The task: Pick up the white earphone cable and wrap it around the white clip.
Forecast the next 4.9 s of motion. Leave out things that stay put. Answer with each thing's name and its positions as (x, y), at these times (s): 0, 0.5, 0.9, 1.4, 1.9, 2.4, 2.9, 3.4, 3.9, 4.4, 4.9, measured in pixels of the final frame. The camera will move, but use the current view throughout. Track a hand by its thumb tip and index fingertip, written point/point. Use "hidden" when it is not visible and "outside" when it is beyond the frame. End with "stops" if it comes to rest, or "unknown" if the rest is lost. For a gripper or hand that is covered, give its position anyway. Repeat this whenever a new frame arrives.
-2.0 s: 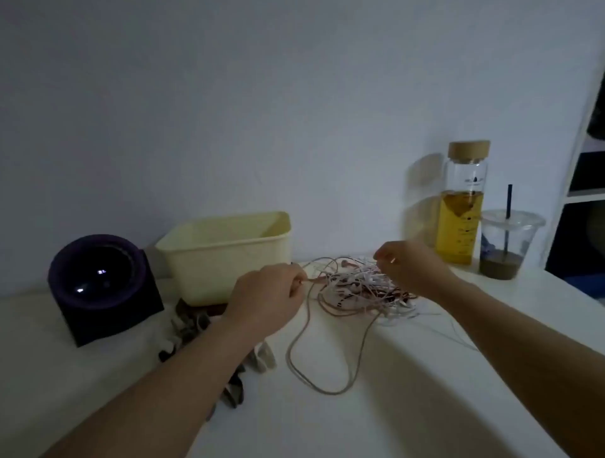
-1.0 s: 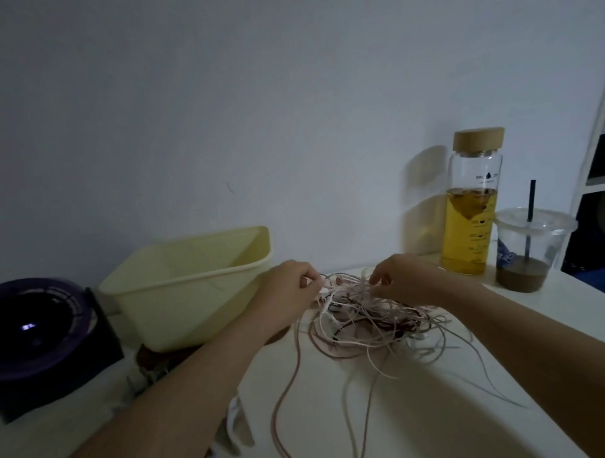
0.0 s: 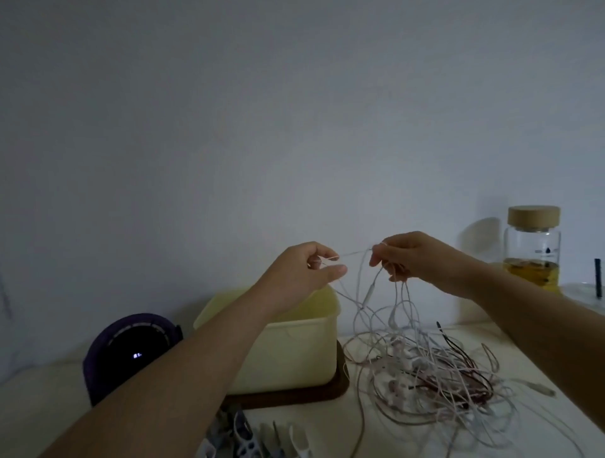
white earphone cable: (352, 274) (332, 260) (307, 256) (298, 239) (296, 218) (289, 220) (311, 221) (332, 198) (388, 223) (355, 210) (327, 247)
tangled pile of cables: (425, 373) (433, 363) (434, 375) (437, 376) (429, 378) (429, 378) (429, 378) (429, 378) (429, 368) (422, 361) (432, 371)
left hand: (342, 263)/(340, 259) (285, 216)/(295, 215) (250, 210)/(259, 204) (245, 175)/(249, 167) (256, 145)/(260, 143) (257, 140)/(264, 137) (275, 189)/(290, 176) (313, 211)/(321, 208) (400, 254)/(400, 268) (356, 187)/(371, 195) (296, 239)/(308, 238)
right hand: (372, 246)/(369, 268) (420, 204)/(410, 233) (413, 285)/(446, 307) (437, 326)/(449, 323) (431, 314)/(404, 303) (336, 301)/(335, 310) (397, 243)/(392, 253) (399, 170)/(383, 181) (394, 138)/(378, 149) (369, 254)/(372, 244) (407, 229)/(392, 226)

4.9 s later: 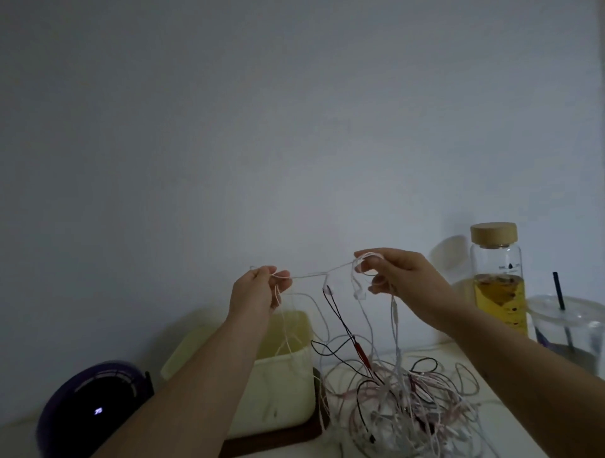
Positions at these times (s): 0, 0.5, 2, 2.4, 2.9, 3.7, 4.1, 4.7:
white earphone cable: (293, 280) (249, 305) (247, 265) (227, 254) (34, 143) (28, 412) outside (96, 320)
tangled pile of cables: (406, 401) (408, 400) (379, 418) stops
left hand: (265, 272)/(275, 271) (225, 275)/(231, 270) (207, 198)/(215, 192) (186, 172)/(196, 169) outside outside outside/(28, 378) (2, 405)/(19, 416)
right hand: (369, 257)/(354, 255) (412, 267)/(415, 267) (368, 316)/(370, 309) (231, 183)/(225, 216) (105, 170)/(78, 165) (28, 398)/(41, 407) (18, 416)/(0, 438) (96, 303)/(82, 314)

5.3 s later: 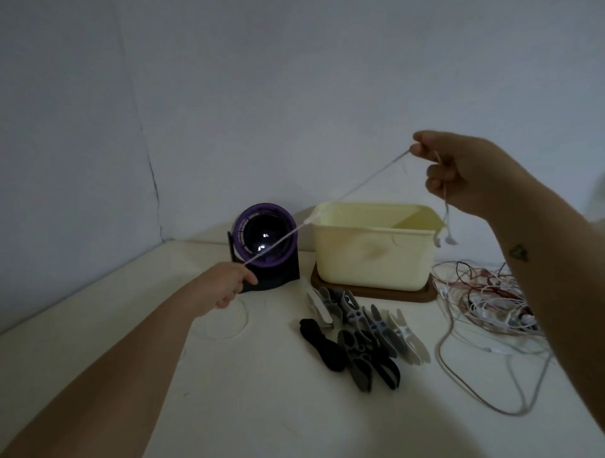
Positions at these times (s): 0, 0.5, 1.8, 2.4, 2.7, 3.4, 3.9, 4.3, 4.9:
white earphone cable: (317, 215) (371, 227) (432, 220) (403, 242) (406, 260) (408, 261) (360, 228) (367, 230) (367, 232)
white clip: (407, 335) (407, 335) (389, 255) (407, 269) (416, 278) (416, 283) (363, 222) stops
left hand: (240, 278)/(254, 284) (300, 272)/(309, 247) (379, 246)/(397, 246) (404, 268)/(409, 271) (420, 275)/(423, 275) (420, 282)/(418, 281) (359, 216)/(364, 221) (366, 215)/(370, 224) (369, 217)/(372, 226)
right hand: (420, 139)/(412, 139) (394, 205)/(379, 202) (425, 206)/(408, 202) (395, 222)/(376, 210) (391, 221)/(374, 207) (407, 206)/(397, 193) (407, 204)/(402, 207) (369, 227)/(375, 228) (370, 232)/(359, 232)

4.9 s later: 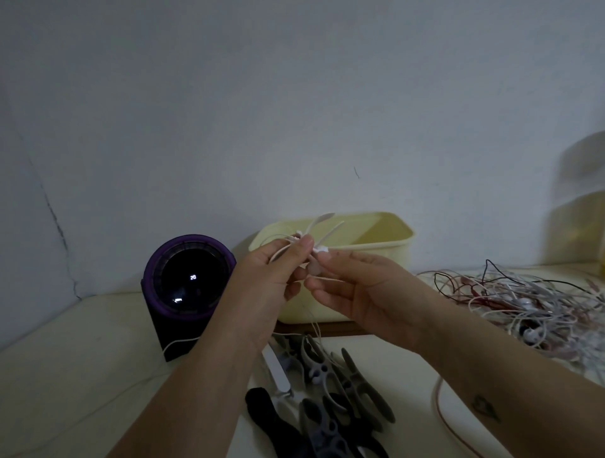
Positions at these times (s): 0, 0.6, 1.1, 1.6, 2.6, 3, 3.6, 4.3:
white clip: (308, 244) (309, 245) (309, 246) (310, 249) (310, 254) stops
left hand: (313, 236)/(322, 247) (317, 238)/(327, 246) (317, 238)/(325, 242) (317, 243)/(318, 247) (321, 235)/(329, 247) (321, 240)/(328, 244) (323, 245)/(329, 256) (315, 245)/(322, 246)
right hand: (317, 257)/(304, 259) (320, 262)/(318, 250) (322, 262)/(311, 258) (325, 259)/(311, 259) (316, 261)/(322, 248) (317, 258)/(324, 246) (323, 251)/(322, 250) (320, 259)/(319, 244)

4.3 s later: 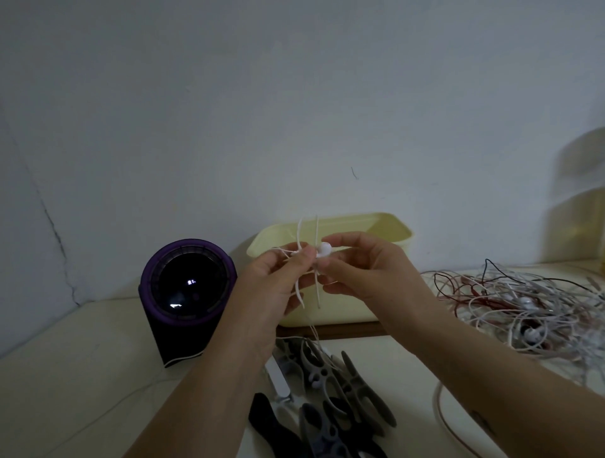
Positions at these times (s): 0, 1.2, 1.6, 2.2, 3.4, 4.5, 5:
white earphone cable: (319, 255) (325, 258) (323, 272) (331, 365) (331, 299) (287, 263) (314, 250)
white clip: (308, 260) (312, 260) (317, 262) (343, 387) (343, 297) (277, 254) (304, 252)
left hand: (312, 248)/(320, 249) (326, 239)/(331, 251) (332, 252)/(336, 257) (361, 394)/(360, 371) (369, 322)/(356, 239) (272, 246)/(294, 248) (305, 238)/(319, 237)
right hand: (317, 262)/(316, 247) (325, 257)/(320, 259) (334, 257)/(327, 265) (334, 304)/(302, 316) (324, 274)/(323, 287) (324, 280)/(322, 300) (304, 264)/(318, 211)

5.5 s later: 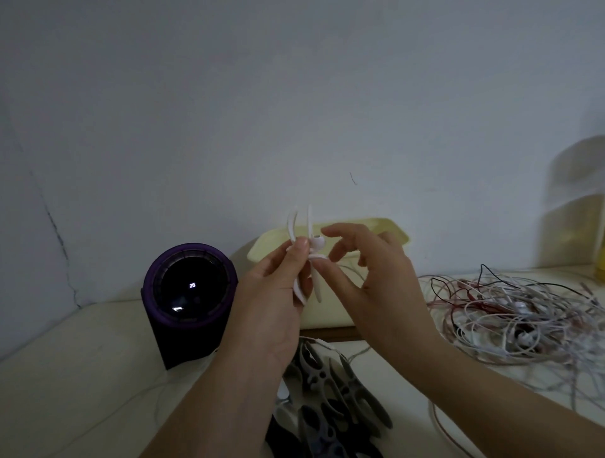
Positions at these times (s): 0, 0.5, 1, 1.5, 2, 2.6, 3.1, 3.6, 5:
white earphone cable: (315, 247) (321, 249) (330, 242) (317, 242) (319, 264) (380, 280) (320, 230) (295, 246) (304, 231)
white clip: (304, 253) (310, 257) (314, 248) (306, 246) (303, 264) (368, 272) (312, 236) (286, 251) (295, 238)
left hand: (304, 240)/(322, 240) (311, 245)/(322, 241) (325, 241)/(319, 234) (304, 243)/(316, 240) (310, 256)/(301, 248) (380, 282)/(366, 260) (309, 228)/(321, 225) (282, 243)/(293, 242) (290, 239)/(302, 231)
right hand: (312, 255)/(314, 232) (315, 255)/(314, 247) (327, 244)/(320, 243) (330, 267)/(319, 289) (331, 247)/(330, 264) (362, 239)/(359, 253) (326, 251)/(326, 271) (305, 293)/(301, 304) (313, 276)/(316, 294)

